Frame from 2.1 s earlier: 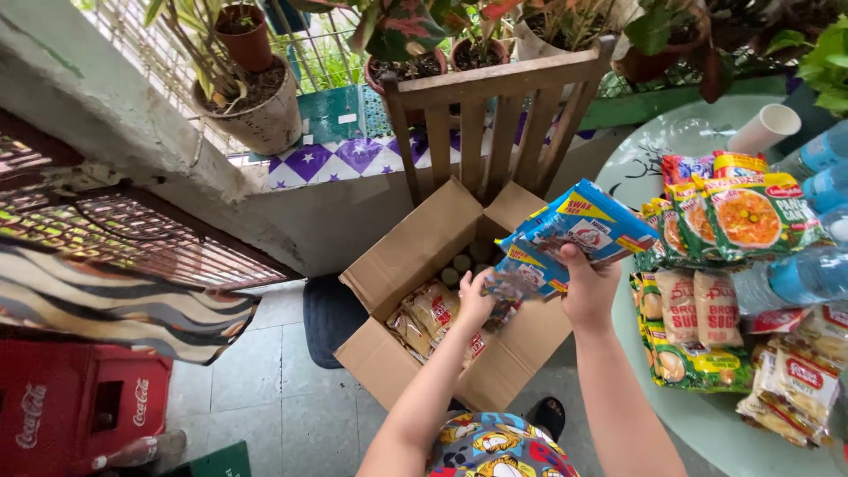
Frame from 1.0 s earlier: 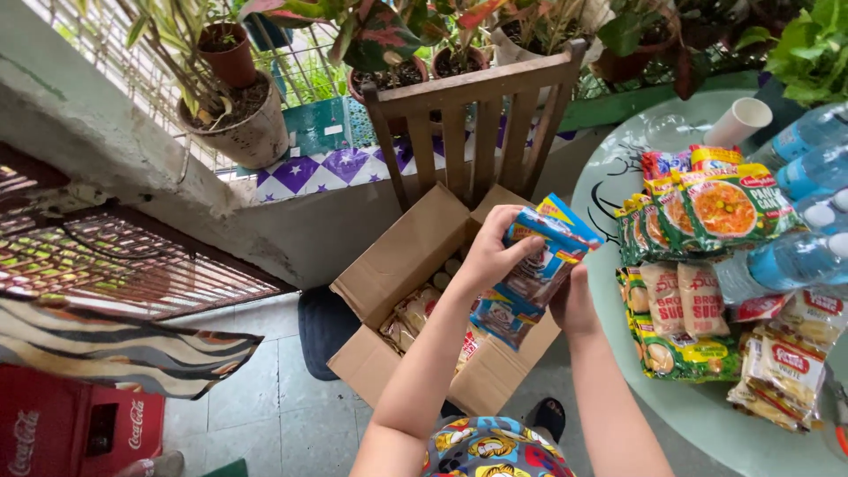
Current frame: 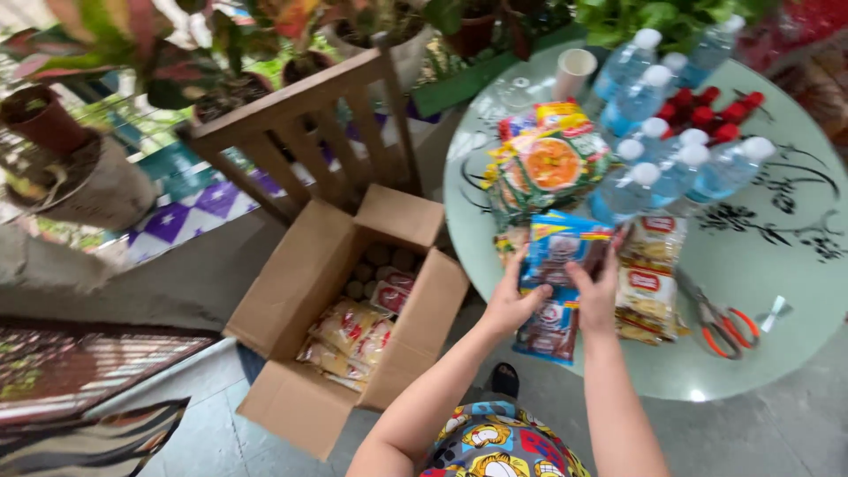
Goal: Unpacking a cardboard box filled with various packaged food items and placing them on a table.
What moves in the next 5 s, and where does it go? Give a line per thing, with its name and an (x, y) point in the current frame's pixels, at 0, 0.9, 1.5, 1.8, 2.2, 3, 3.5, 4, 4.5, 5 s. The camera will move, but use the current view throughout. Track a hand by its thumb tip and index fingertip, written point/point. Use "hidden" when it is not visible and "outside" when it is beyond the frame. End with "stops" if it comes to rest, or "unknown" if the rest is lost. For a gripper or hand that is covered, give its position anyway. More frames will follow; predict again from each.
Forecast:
blue Bear Brand sachet bundle: (559, 281) (720, 289) (714, 280) (678, 274) (684, 275) (702, 282) (688, 283) (710, 273) (710, 273) hidden
orange-handled scissors: (721, 323) (721, 323) (721, 323) (721, 323) (721, 323) (712, 364) (745, 350) (745, 350) (745, 350) hidden
left hand: (548, 291)/(523, 246) (723, 322)/(699, 259) (667, 300)/(670, 265) (669, 304)/(671, 263) (666, 323)/(712, 287) (670, 320)/(682, 289) (676, 339)/(689, 294) (626, 261)/(622, 257) (474, 265)/(471, 250) (383, 312)/(368, 297)
right hand: (570, 264)/(595, 235) (752, 275)/(738, 259) (724, 279)/(753, 257) (673, 296)/(693, 243) (710, 290)/(701, 271) (703, 366)/(720, 368) (715, 321)/(721, 314) (651, 249)/(650, 243) (483, 266)/(476, 247) (393, 319)/(388, 288)

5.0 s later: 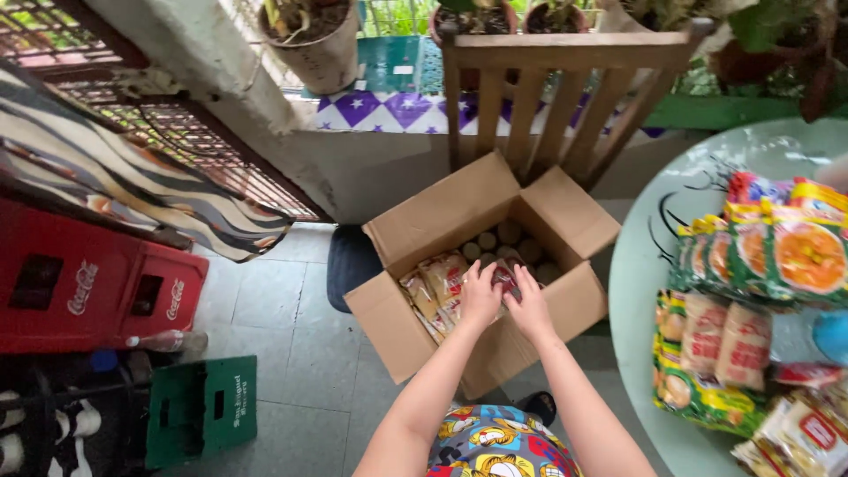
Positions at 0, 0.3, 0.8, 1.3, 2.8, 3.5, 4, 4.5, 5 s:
gold Nescafe sachet bundle: (437, 291) (437, 291) (456, 289) (470, 251) (548, 238) (538, 251) (536, 224) (536, 237) (531, 230)
left hand: (499, 283)/(493, 262) (465, 289)/(452, 280) (482, 313)/(471, 293) (462, 245)/(460, 229) (506, 287)/(499, 274) (485, 258)/(500, 235) (523, 241)/(509, 220) (524, 241)/(512, 207) (517, 236)/(508, 216)
right hand: (505, 294)/(516, 264) (499, 306)/(516, 271) (503, 309)/(520, 277) (516, 291)/(529, 274) (605, 230)/(613, 214) (613, 219)/(623, 205) (580, 234)/(575, 215) (583, 245)/(581, 229) (632, 253)/(640, 206)

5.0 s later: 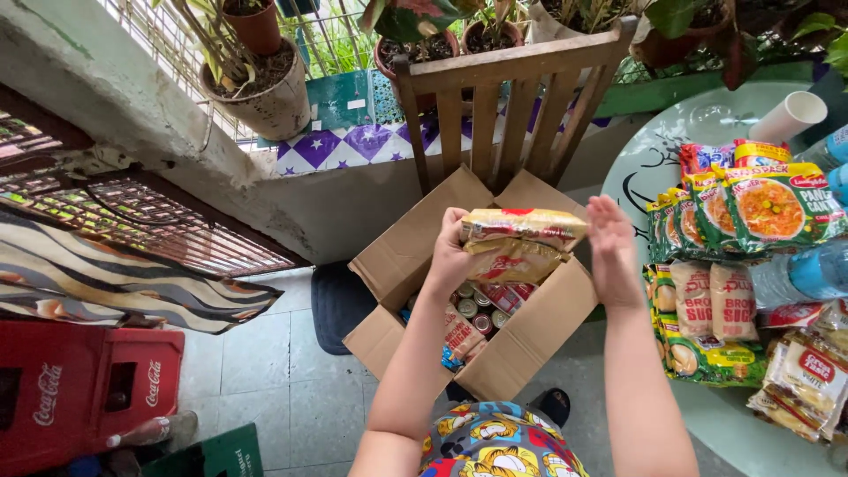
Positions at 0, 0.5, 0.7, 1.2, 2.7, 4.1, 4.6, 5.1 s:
gold Nescafe sachet bundle: (519, 242) (505, 253) (516, 255) (669, 263) outside outside hidden hidden
left hand: (501, 247)/(489, 230) (480, 220)/(467, 200) (486, 211)/(474, 193) (616, 272)/(586, 224) outside (720, 303)/(717, 289) (547, 286)/(535, 270) (484, 287)/(473, 275)
right hand: (610, 244)/(607, 198) (521, 275)/(532, 240) (528, 265)/(536, 241) (670, 269)/(669, 249) outside (781, 304)/(756, 298) (556, 292)/(560, 264) (519, 272)/(516, 257)

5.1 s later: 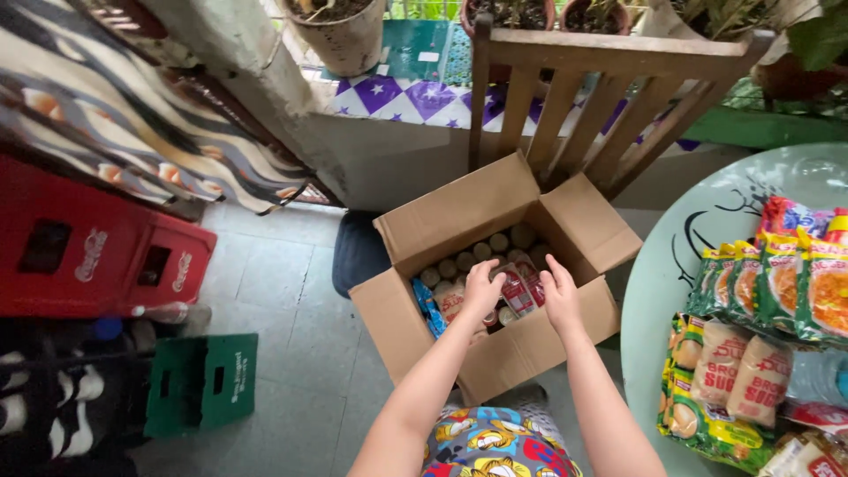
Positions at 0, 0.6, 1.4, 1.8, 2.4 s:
red and white sauce pouches: (519, 288) (514, 285) (529, 274) (505, 275) (515, 275)
left hand: (503, 275)/(496, 260) (514, 270)/(501, 251) (528, 270)/(519, 265) (481, 225)/(485, 222) (458, 306)/(442, 282)
right hand: (545, 271)/(547, 255) (543, 268)/(558, 242) (510, 296)/(545, 249) (498, 285)/(507, 267) (509, 279)/(519, 262)

